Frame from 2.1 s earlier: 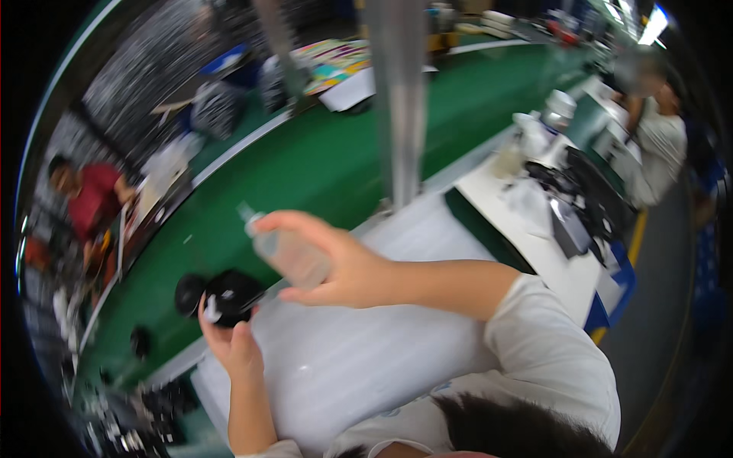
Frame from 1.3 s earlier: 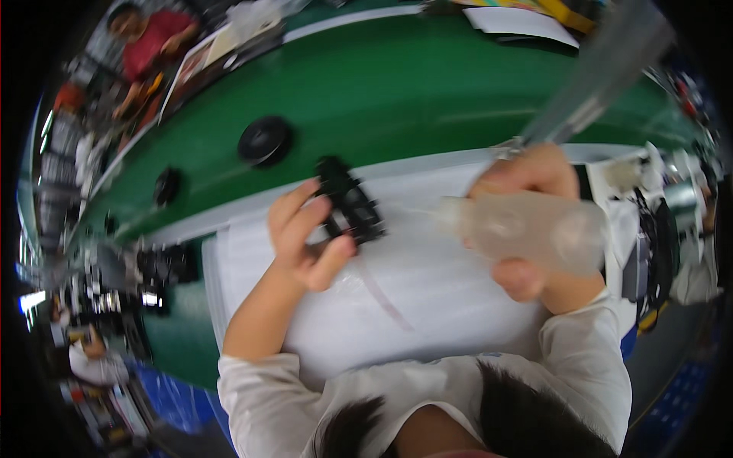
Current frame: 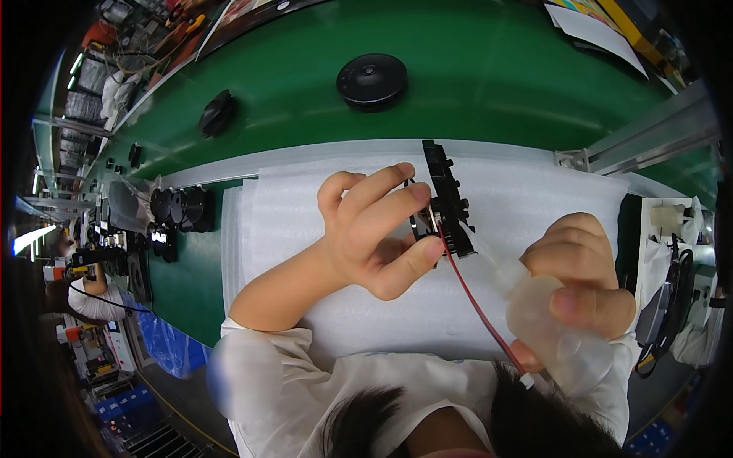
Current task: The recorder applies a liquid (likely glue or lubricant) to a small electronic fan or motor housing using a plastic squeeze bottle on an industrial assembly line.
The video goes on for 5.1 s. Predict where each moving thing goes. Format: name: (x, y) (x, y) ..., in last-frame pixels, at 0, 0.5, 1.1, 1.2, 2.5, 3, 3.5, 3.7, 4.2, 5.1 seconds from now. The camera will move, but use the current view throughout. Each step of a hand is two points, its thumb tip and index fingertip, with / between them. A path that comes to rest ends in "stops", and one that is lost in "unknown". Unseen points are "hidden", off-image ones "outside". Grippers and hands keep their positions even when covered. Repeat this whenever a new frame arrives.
translucent squeeze bottle: (552, 330) (537, 340) (540, 339) (539, 338) (563, 241) (518, 154) (519, 149) (518, 152) (569, 241) (527, 311)
black wired motor assembly: (441, 202) (432, 195) (440, 204) (441, 205) (393, 123) (609, 121) stops
black wired motor assembly: (199, 210) (199, 210) (199, 210) (199, 210) (199, 210) (199, 210) (200, 212) (204, 212) (308, 162) (427, 210)
left hand: (429, 229)/(451, 239) (432, 235)/(412, 186) (435, 258)/(406, 154) (436, 259)/(405, 155) (397, 140)/(384, 99) (390, 98)/(344, 75) (218, 192)/(195, 195) (214, 194)/(194, 200) (371, 181)/(311, 112) (419, 257)/(425, 246)
right hand: (498, 361)/(564, 295) (493, 351)/(546, 319) (494, 371)/(555, 325) (493, 369)/(552, 325) (553, 280)/(531, 216) (542, 134)/(501, 141) (540, 131)/(503, 133) (538, 134)/(501, 133) (564, 263)/(562, 181) (481, 345)/(526, 287)

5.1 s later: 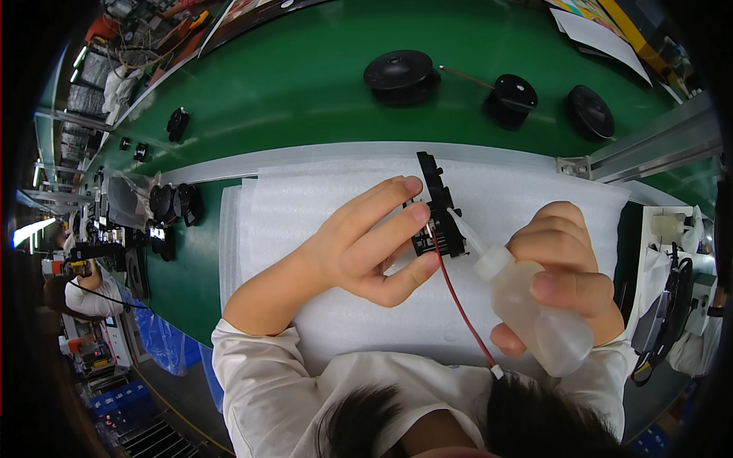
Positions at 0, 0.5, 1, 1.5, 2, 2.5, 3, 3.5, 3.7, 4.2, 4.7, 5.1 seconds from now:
translucent squeeze bottle: (536, 311) (529, 332) (526, 339) (528, 331) (532, 324) (505, 172) (507, 164) (494, 164) (521, 178) (556, 300) (547, 306) (545, 314)
black wired motor assembly: (436, 208) (427, 201) (421, 204) (421, 213) (403, 196) (404, 80) (588, 115) stops
black wired motor assembly: (178, 124) (178, 124) (178, 124) (178, 124) (178, 124) (178, 124) (232, 99) (247, 77) (315, 54) (432, 190) (438, 203) (421, 189)
left hand: (424, 255)/(433, 245) (417, 233)/(424, 216) (424, 253)/(385, 168) (423, 266)/(394, 185) (377, 219)/(381, 179) (419, 84)/(380, 71) (246, 88)/(227, 94) (264, 70)/(240, 77) (322, 80)/(286, 58) (418, 236)/(426, 172) (424, 253)/(437, 188) (411, 219)/(393, 143)
right hand: (488, 346)/(537, 287) (486, 347)/(525, 306) (489, 357)/(530, 330) (486, 347)/(526, 313) (487, 334)/(527, 301) (525, 154)/(483, 163) (522, 146)/(485, 152) (500, 154)/(469, 157) (525, 181)/(491, 166) (504, 359)/(556, 261) (496, 342)/(542, 267) (498, 332)/(540, 277)

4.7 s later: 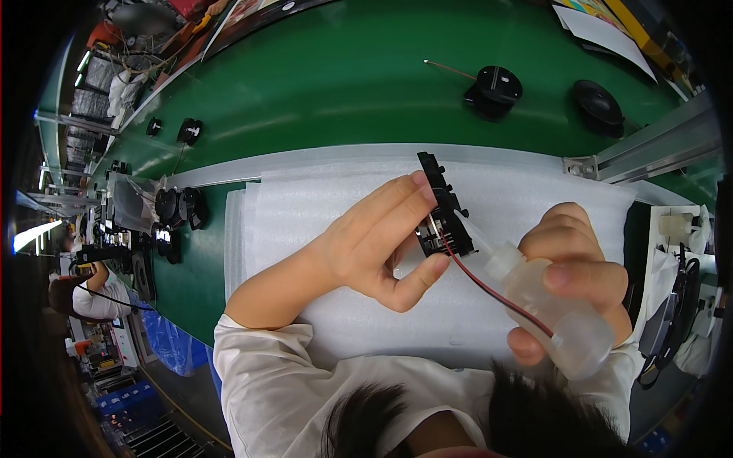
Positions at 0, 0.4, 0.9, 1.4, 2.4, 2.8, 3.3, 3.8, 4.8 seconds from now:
translucent squeeze bottle: (552, 314) (550, 321) (539, 339) (532, 339) (515, 166) (515, 156) (484, 149) (469, 145) (538, 223)
black wired motor assembly: (441, 208) (425, 192) (414, 198) (416, 213) (421, 73) (438, 78) stops
black wired motor assembly: (189, 131) (189, 131) (189, 131) (189, 131) (189, 131) (189, 131) (305, 98) (264, 99) (333, 155)
left hand: (429, 257)/(441, 191) (416, 222)/(397, 145) (433, 249)/(382, 160) (428, 274)/(389, 173) (426, 86)/(390, 54) (235, 141)/(227, 141) (241, 106)/(241, 115) (233, 118)/(231, 122) (379, 179)/(349, 122)
right hand: (500, 349)/(547, 274) (503, 339)/(545, 284) (492, 358)/(537, 319) (493, 355)/(531, 321) (525, 151)/(492, 151) (524, 138)/(494, 138) (481, 135)/(461, 144) (469, 132)/(448, 139) (529, 234)/(530, 158)

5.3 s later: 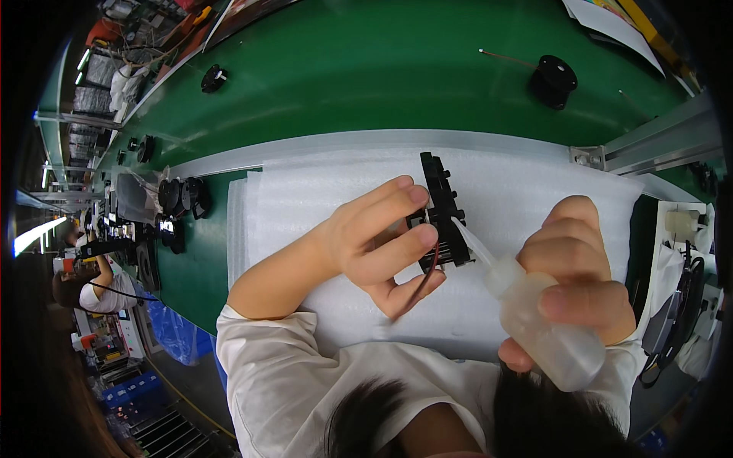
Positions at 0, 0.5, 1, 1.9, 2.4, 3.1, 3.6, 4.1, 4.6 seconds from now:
translucent squeeze bottle: (547, 327) (540, 325) (527, 324) (528, 317) (540, 198) (548, 164) (572, 292) (539, 297) (528, 311)
black wired motor assembly: (441, 213) (433, 201) (429, 186) (412, 182) (422, 80) (573, 99) stops
black wired motor assembly: (213, 79) (213, 79) (213, 79) (213, 79) (213, 79) (294, 60) (410, 182) (435, 200) (426, 192)
left hand: (429, 266)/(430, 262) (432, 252)/(436, 234) (434, 220)/(399, 157) (420, 241)/(385, 155) (435, 94)/(402, 59) (302, 72)/(310, 41) (416, 206)/(419, 200) (428, 232)/(439, 251) (425, 227)/(430, 230)
right hand: (491, 361)/(547, 294) (492, 341)/(536, 297) (482, 338)/(531, 309) (490, 325)/(529, 297) (540, 216)/(519, 162) (552, 165)/(528, 134) (541, 341)/(588, 251) (495, 328)/(538, 268) (485, 319)/(519, 285)

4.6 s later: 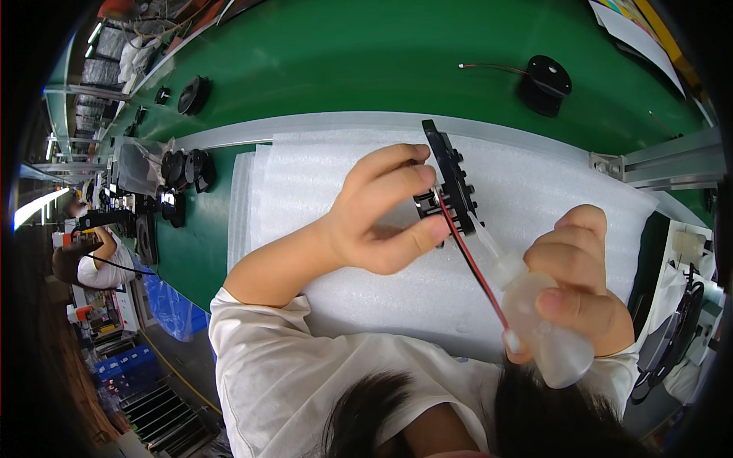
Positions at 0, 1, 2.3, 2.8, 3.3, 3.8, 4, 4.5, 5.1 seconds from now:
translucent squeeze bottle: (544, 323) (537, 325) (526, 119) (527, 110) (519, 110) (515, 108) (516, 108) (512, 107) (521, 111)
black wired motor assembly: (448, 183) (437, 191) (400, 44) (534, 78) stops
left hand: (440, 219)/(450, 225) (437, 248)/(411, 148) (331, 58)/(297, 40) (310, 45)/(291, 33) (314, 50)/(298, 36) (320, 55)/(310, 36) (323, 55)/(314, 37) (334, 58)/(323, 35) (339, 54)/(327, 33)
right hand: (497, 325)/(541, 297) (492, 333)/(535, 306) (533, 100)/(502, 121) (542, 89)/(506, 110) (532, 89)/(497, 105) (526, 89)/(492, 103) (526, 88)/(491, 103) (524, 87)/(488, 101) (535, 94)/(502, 104)

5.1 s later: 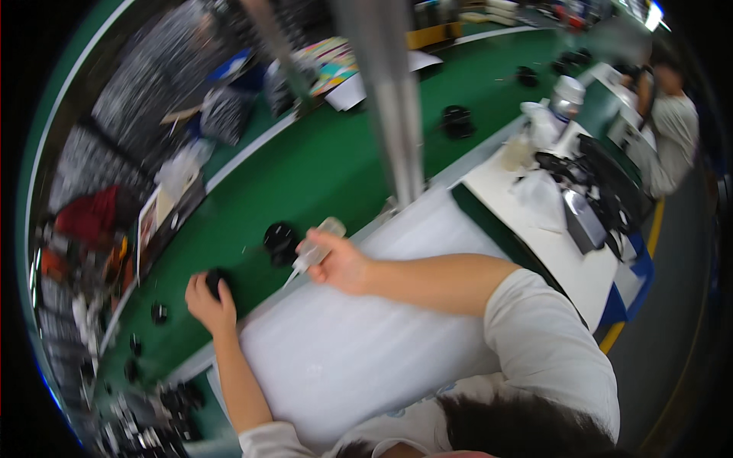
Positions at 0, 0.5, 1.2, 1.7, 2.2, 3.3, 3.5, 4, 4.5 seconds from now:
translucent squeeze bottle: (318, 244) (332, 239) (335, 239) (334, 240) (333, 243) (332, 250) (359, 281) (338, 334) (348, 342)
black wired motor assembly: (159, 313) (159, 313) (159, 313) (157, 331) (161, 339) (171, 317) (226, 275) (297, 290) (296, 295)
left hand: (220, 282)/(205, 273) (218, 279)/(199, 274) (182, 310)/(163, 309) (184, 305)/(164, 298) (186, 303)/(183, 303) (216, 282)/(193, 280) (260, 289)/(209, 260) (288, 314)/(276, 306) (286, 320)/(264, 303)
right hand: (315, 229)/(308, 249) (330, 220)/(317, 241) (338, 214)/(321, 236) (336, 216)/(320, 238) (333, 219)/(318, 242) (328, 238)/(316, 245) (360, 304)/(338, 233) (350, 381)/(317, 316) (347, 375)/(326, 330)

